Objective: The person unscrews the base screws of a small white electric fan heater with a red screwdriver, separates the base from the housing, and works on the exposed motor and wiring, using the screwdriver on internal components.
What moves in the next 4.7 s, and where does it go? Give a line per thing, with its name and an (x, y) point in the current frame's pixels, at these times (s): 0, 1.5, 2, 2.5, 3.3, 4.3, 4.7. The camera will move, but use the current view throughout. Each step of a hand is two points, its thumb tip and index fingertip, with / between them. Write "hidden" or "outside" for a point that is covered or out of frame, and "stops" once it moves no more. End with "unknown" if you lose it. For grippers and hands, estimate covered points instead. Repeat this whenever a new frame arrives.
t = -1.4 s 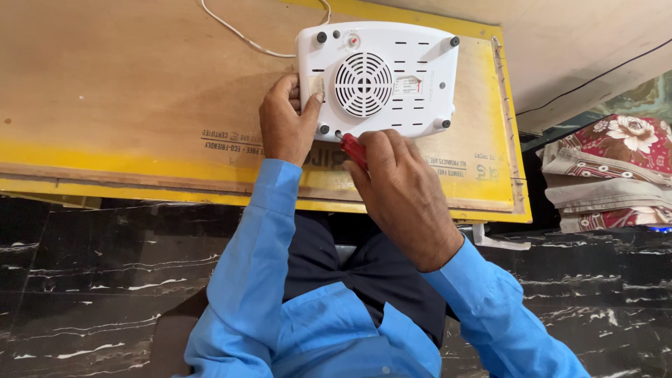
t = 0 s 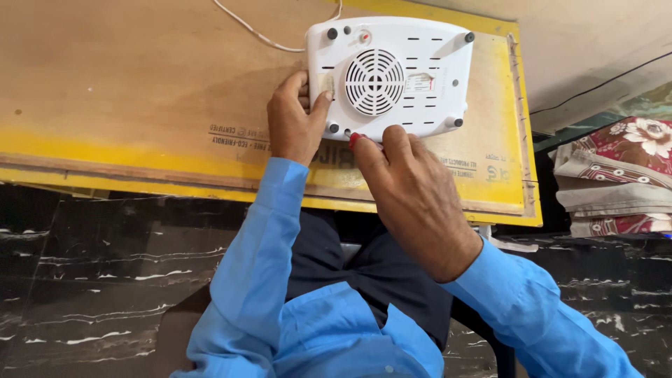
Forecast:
red screwdriver: (357, 141) (373, 135) stops
left hand: (328, 93)/(320, 83) (337, 90)/(331, 78) (338, 88)/(332, 78) (339, 89)/(331, 77) (339, 87)/(331, 77) (338, 87)/(331, 75) (338, 89)/(327, 73)
right hand: (373, 169)/(361, 140) (381, 174)/(376, 154) (386, 172)/(371, 144) (391, 168)/(382, 146) (374, 150)/(391, 134) (373, 154)/(388, 136) (380, 158)/(388, 129)

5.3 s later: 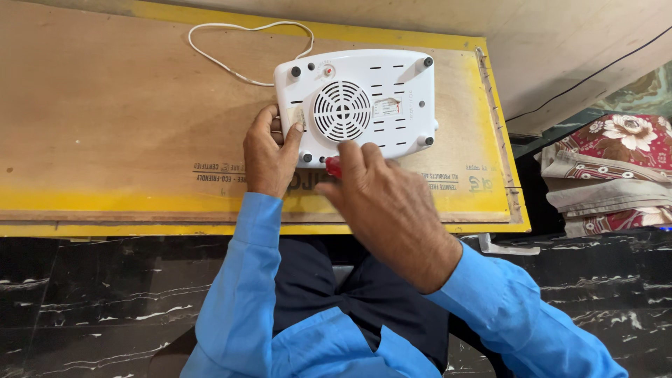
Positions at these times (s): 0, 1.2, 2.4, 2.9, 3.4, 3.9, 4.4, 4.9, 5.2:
right hand: (329, 187)/(348, 166) (349, 186)/(350, 173) (337, 189)/(348, 170) (342, 184)/(357, 174) (343, 186)/(357, 174) (340, 188)/(356, 173) (344, 186)/(352, 166) (335, 180)/(349, 162) (355, 195)/(333, 172)

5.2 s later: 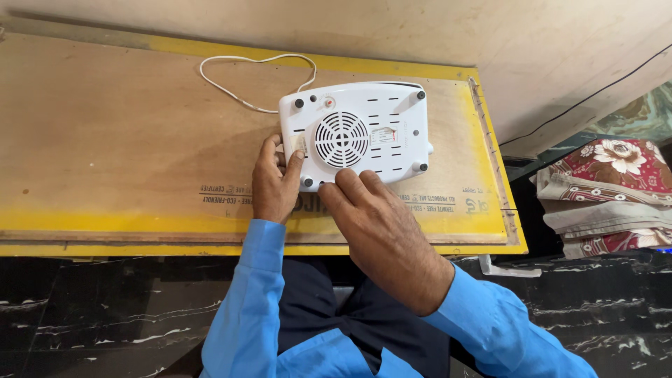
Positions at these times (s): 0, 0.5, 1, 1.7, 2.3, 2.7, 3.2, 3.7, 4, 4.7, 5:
right hand: (352, 221)/(332, 200) (350, 218)/(333, 193) (336, 205)/(342, 187) (348, 213)/(341, 196) (350, 216)/(334, 196) (346, 211)/(342, 186) (345, 208)/(341, 181) (335, 211)/(345, 186) (348, 218)/(333, 190) (340, 213)/(339, 187) (349, 208)/(338, 188)

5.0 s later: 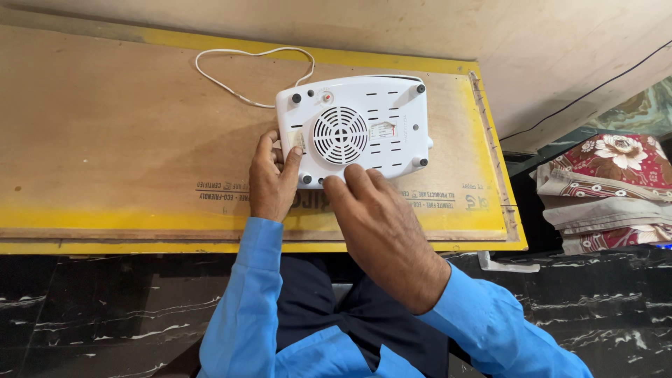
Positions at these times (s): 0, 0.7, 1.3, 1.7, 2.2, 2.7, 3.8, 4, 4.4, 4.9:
right hand: (346, 210)/(334, 189) (350, 215)/(327, 193) (355, 218)/(331, 195) (337, 200)/(346, 185) (337, 216)/(329, 180) (356, 216)/(334, 198) (358, 222)/(342, 207) (345, 219)/(349, 188) (360, 214)/(347, 197) (355, 213)/(348, 197)

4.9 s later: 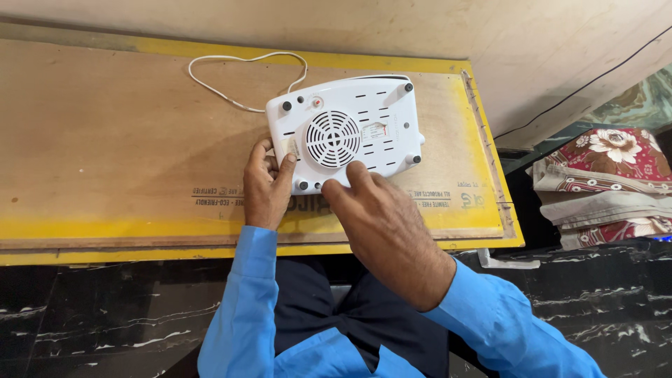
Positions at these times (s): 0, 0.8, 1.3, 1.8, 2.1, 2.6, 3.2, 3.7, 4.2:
red screwdriver: (326, 188) (326, 188) (324, 190) (327, 191) (325, 190) (323, 188) (371, 121) (352, 87) (338, 84)
right hand: (346, 214)/(339, 199) (352, 215)/(338, 200) (337, 212)/(335, 195) (335, 206)/(341, 194) (343, 213)/(330, 199) (341, 206)/(331, 191) (385, 122)/(402, 107) (365, 86)/(377, 67) (346, 82)/(355, 65)

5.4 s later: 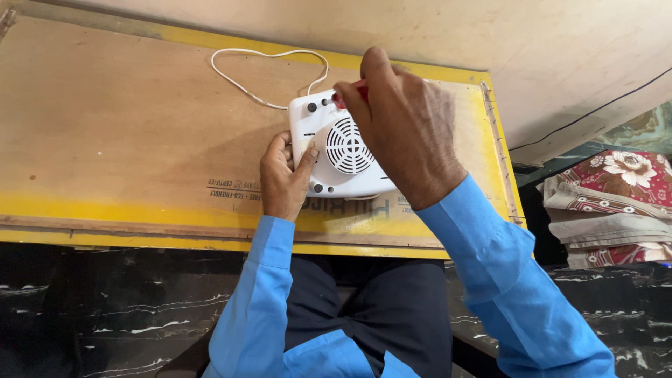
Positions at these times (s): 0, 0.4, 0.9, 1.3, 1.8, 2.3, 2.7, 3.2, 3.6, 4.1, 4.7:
red screwdriver: (352, 94) (344, 96) (339, 101) (334, 99) (331, 102) (335, 98) stops
right hand: (337, 84)/(372, 83) (340, 91)/(363, 73) (341, 95)/(357, 82) (337, 98)/(340, 82) (336, 102)/(338, 92) (333, 97)/(347, 87) (341, 98)/(334, 82) (349, 101)/(336, 93) (338, 91)/(352, 84) (352, 103)/(342, 90) (338, 96)/(349, 89)

